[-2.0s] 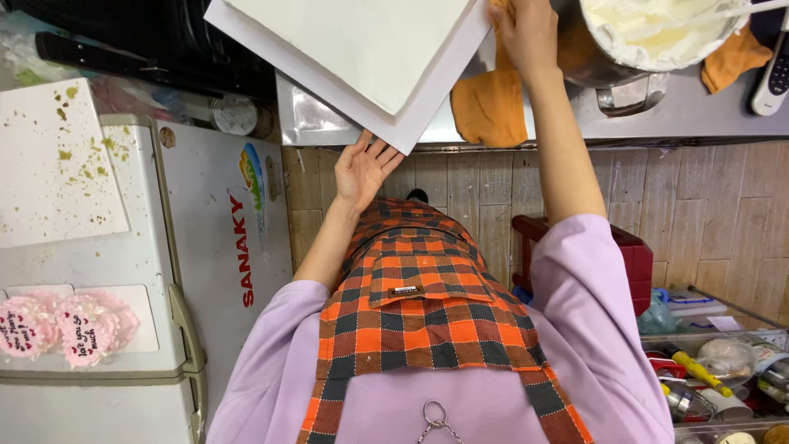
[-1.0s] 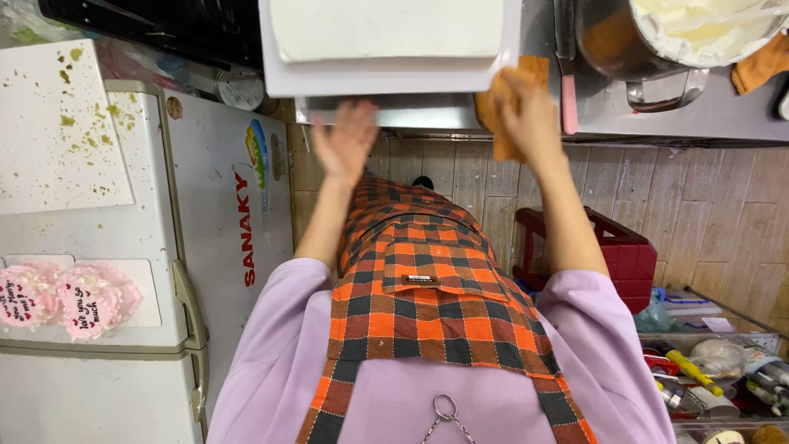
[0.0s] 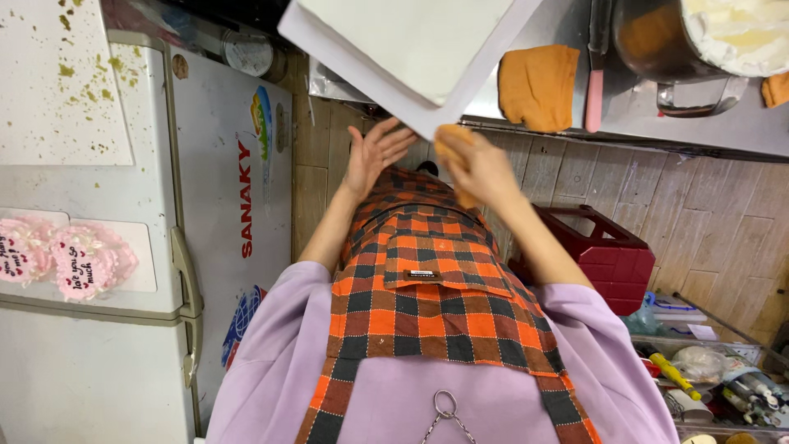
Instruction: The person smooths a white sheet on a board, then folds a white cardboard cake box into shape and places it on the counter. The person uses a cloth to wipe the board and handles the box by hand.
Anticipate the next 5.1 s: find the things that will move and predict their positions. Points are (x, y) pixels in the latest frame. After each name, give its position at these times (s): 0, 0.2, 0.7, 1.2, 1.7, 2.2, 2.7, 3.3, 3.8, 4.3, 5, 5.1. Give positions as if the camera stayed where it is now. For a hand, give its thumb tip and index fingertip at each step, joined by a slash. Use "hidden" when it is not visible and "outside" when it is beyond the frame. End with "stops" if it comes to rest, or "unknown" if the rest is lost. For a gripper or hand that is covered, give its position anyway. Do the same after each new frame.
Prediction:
white frosted sheet cake on board: (407, 27) (424, 33) (457, 28) (458, 18) (454, 11) (430, 13) (416, 10) (413, 8) (404, 9) (402, 21) (394, 30) (397, 33)
orange wiping cloth: (456, 154) (510, 148) (477, 120) (483, 159) (568, 55) (501, 62) (402, 137) (436, 139) (556, 23) (524, 37) (435, 144) (456, 146)
left hand: (346, 126)/(389, 110) (290, 106)/(333, 85) (347, 112)/(365, 85) (353, 107)/(391, 85) (298, 77)/(328, 66) (339, 99)/(350, 77) (327, 109)/(364, 84) (369, 118)/(383, 94) (399, 129)/(384, 107) (392, 135)/(380, 113) (382, 131)/(408, 117) (370, 128)/(396, 113)
right hand: (443, 156)/(438, 131) (502, 133)/(505, 109) (467, 110)/(471, 92) (474, 149)/(478, 121) (554, 52)/(575, 28) (491, 53)/(499, 30) (395, 130)/(391, 99) (437, 122)/(436, 103) (544, 28)/outside (514, 46)/(518, 14) (430, 161)/(422, 134) (453, 155)/(446, 133)

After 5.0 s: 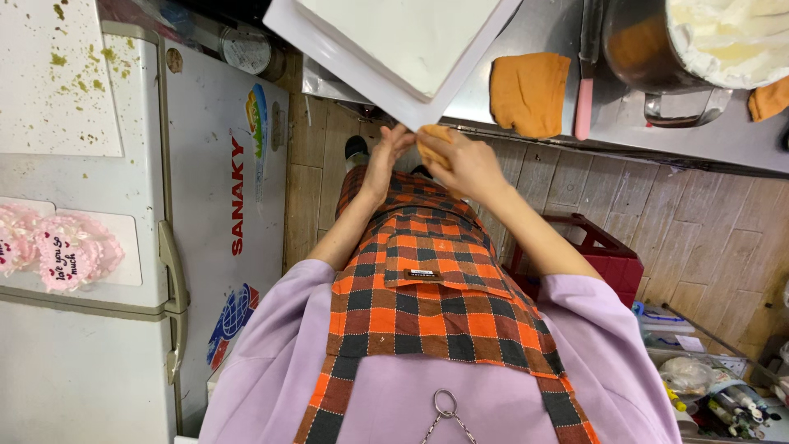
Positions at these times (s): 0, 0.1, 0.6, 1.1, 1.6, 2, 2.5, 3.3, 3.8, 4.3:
white frosted sheet cake on board: (397, 31) (400, 35) (456, 48) (463, 35) (456, 2) outside outside outside outside (472, 32)
orange wiping cloth: (434, 144) (455, 147) (537, 104) (481, 184) (594, 55) (583, 71) (513, 91) (592, 174) (741, 119) (741, 119)
left hand: (382, 130)/(408, 118) (370, 127)/(396, 114) (360, 119)/(383, 99) (384, 129)/(396, 106) (306, 81)/(320, 64) (314, 88)/(328, 69) (342, 106)/(349, 83) (325, 92)/(354, 74) (394, 91)/(410, 77) (371, 121)/(394, 95)
right hand: (429, 161)/(421, 135) (452, 157)/(445, 134) (528, 91)/(538, 67) (471, 186)/(469, 162) (584, 60)/(598, 27) (568, 69)/(569, 51) (507, 81)/(512, 48) (627, 154)/(640, 157) (678, 150)/(695, 145) (488, 304)/(510, 299)

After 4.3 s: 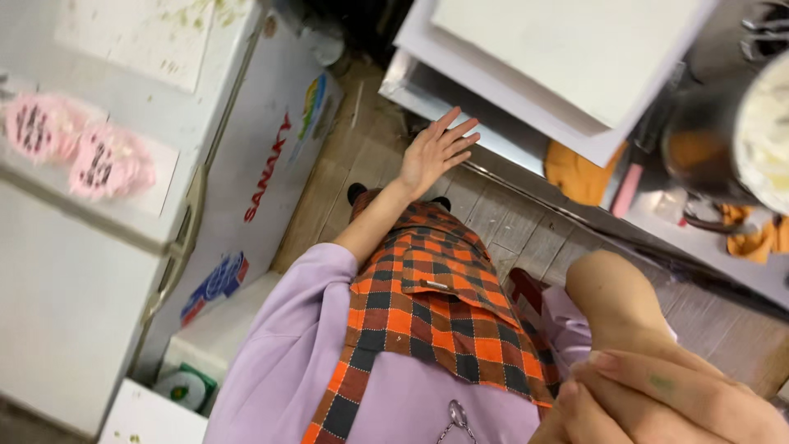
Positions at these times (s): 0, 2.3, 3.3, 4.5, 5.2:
chest freezer lid: (68, 308) hidden hidden (68, 258) (68, 258)
right hand: (507, 298)/(530, 298) (246, 308)/(244, 300) outside unknown

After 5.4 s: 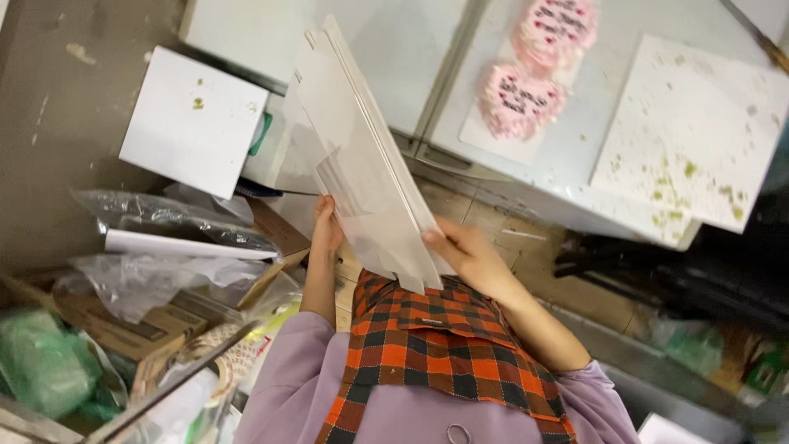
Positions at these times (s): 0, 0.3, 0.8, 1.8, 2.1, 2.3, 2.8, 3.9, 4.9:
white windowed cardboard cake box: (370, 160) (499, 134) (426, 156) (439, 136) (442, 152) (445, 153) (428, 160) (397, 163) (411, 156)
flat white cardboard cake box blank: (345, 173) (310, 130) (69, 137) stops
left hand: (329, 193)/(335, 180) (304, 176)/(312, 165) (244, 135)/(217, 130) (370, 156)/(381, 152) (377, 147)/(392, 148) (380, 147)/(395, 149) (380, 136)/(370, 118) (453, 167)/(466, 150) (439, 139)/(446, 120)
right hand: (433, 235)/(423, 231) (539, 237)/(536, 236) (502, 287)/(498, 273) (495, 134)/(511, 75) (456, 216)/(493, 131) (453, 221)/(497, 142) (459, 207)/(484, 163) (451, 181)/(471, 180) (457, 173)/(471, 160)

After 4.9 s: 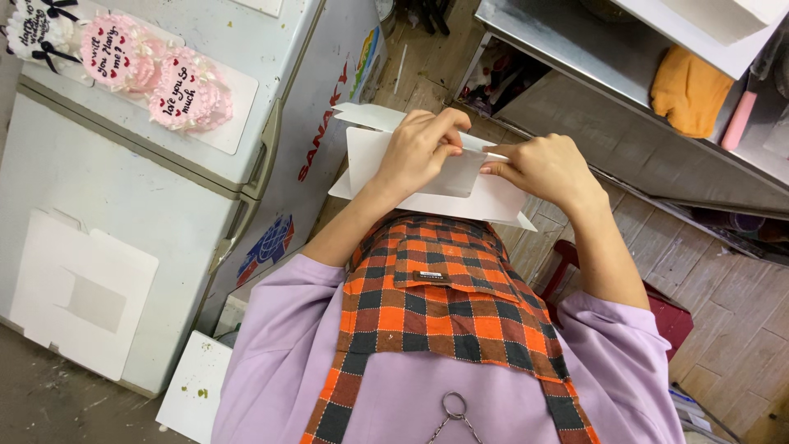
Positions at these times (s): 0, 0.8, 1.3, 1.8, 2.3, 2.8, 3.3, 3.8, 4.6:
white windowed cardboard cake box: (432, 170) (441, 156) (469, 147) (484, 104) (448, 144) (464, 139) (480, 107) (477, 112) (483, 175)
left hand: (460, 145)/(465, 125) (448, 136)/(446, 113) (416, 115)/(386, 59) (437, 128)/(446, 123) (451, 151)/(446, 118) (430, 148)/(407, 123) (445, 168)/(448, 140) (443, 138)/(422, 113) (441, 189)/(437, 170)
right hand: (484, 172)/(491, 152) (499, 166)/(505, 142) (529, 164)/(535, 132) (473, 155)/(511, 88) (490, 131)/(512, 93) (504, 137)/(520, 102) (525, 132)/(524, 113) (514, 144)/(548, 99) (483, 204)/(496, 136)

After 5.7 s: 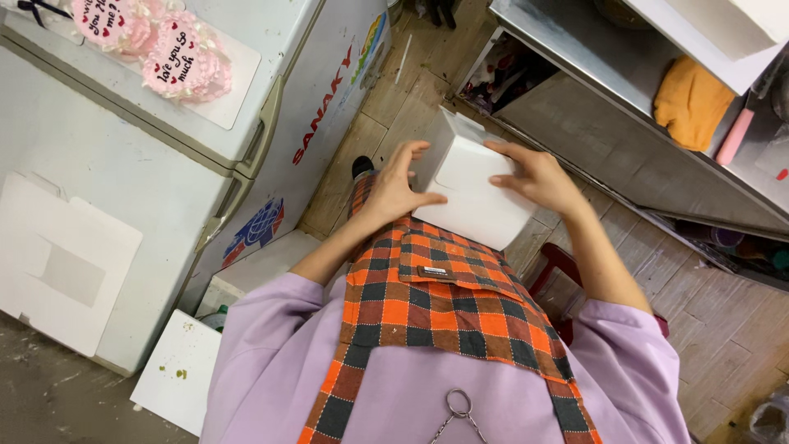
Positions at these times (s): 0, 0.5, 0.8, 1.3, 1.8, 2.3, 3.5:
white windowed cardboard cake box: (475, 183) (505, 130) (490, 110) (492, 164) (470, 178) (463, 170) (125, 169)
left hand: (445, 205)/(426, 146) (412, 185)/(416, 104) (412, 127)/(383, 54) (440, 212)/(460, 113) (432, 197)/(446, 146) (433, 204)/(440, 189) (157, 192)/(134, 152)
right hand: (488, 182)/(489, 143) (588, 80)/(588, 67) (608, 149)/(536, 101) (557, 148)/(483, 114) (592, 137)/(531, 129) (543, 131)/(509, 132) (404, 172)/(416, 168)

